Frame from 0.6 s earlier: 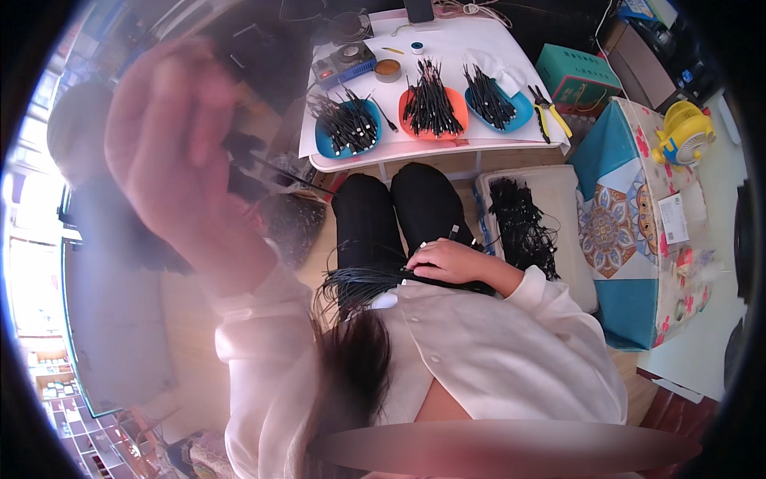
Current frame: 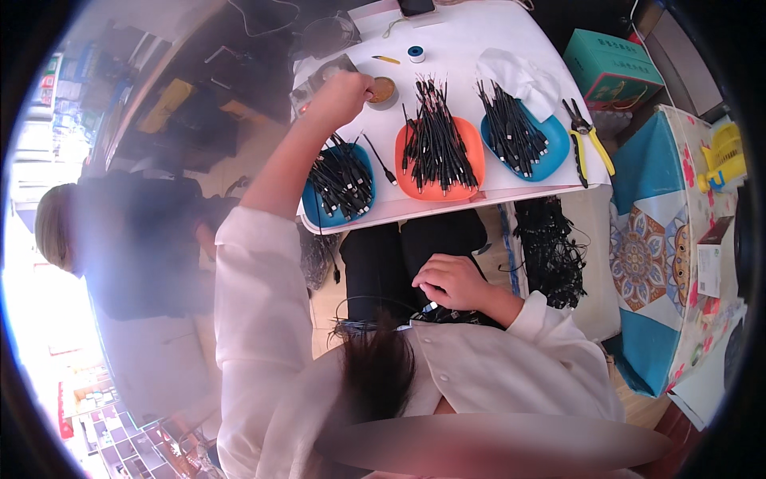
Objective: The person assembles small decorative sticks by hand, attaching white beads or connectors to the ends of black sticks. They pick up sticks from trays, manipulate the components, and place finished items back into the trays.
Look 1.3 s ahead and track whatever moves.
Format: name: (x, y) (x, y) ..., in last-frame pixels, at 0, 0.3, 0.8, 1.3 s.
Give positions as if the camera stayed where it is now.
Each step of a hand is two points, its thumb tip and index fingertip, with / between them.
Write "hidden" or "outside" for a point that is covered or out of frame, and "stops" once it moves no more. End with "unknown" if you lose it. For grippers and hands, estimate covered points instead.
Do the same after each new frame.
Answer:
black cable with connector: (320, 222) (311, 210) (299, 208) (298, 194)
left hand: (368, 94)/(369, 92) (369, 94)/(370, 93) (337, 80)/(338, 76) (315, 81)/(312, 79)

